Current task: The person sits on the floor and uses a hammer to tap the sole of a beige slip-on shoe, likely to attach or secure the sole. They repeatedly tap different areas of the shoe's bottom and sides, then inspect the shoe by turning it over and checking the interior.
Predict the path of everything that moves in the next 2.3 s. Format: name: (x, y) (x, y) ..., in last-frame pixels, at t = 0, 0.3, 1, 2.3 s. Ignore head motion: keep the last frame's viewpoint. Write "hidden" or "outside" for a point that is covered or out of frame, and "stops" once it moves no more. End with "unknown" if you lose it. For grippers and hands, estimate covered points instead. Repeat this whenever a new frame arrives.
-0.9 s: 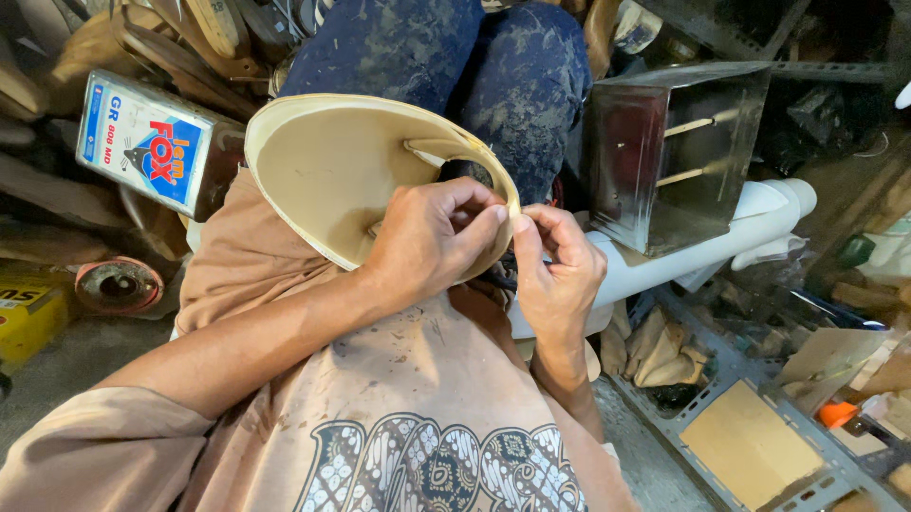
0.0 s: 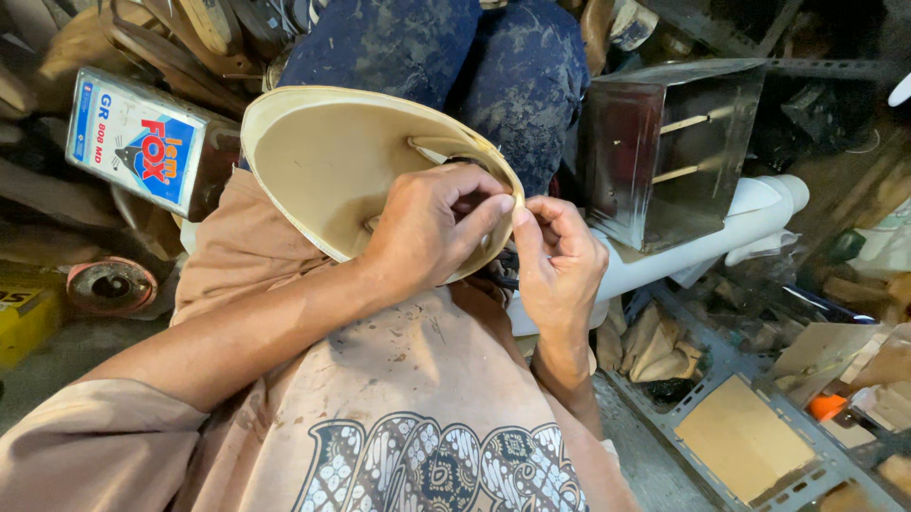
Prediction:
beige slip-on shoe: (373, 174) (375, 180) (377, 171) (378, 153)

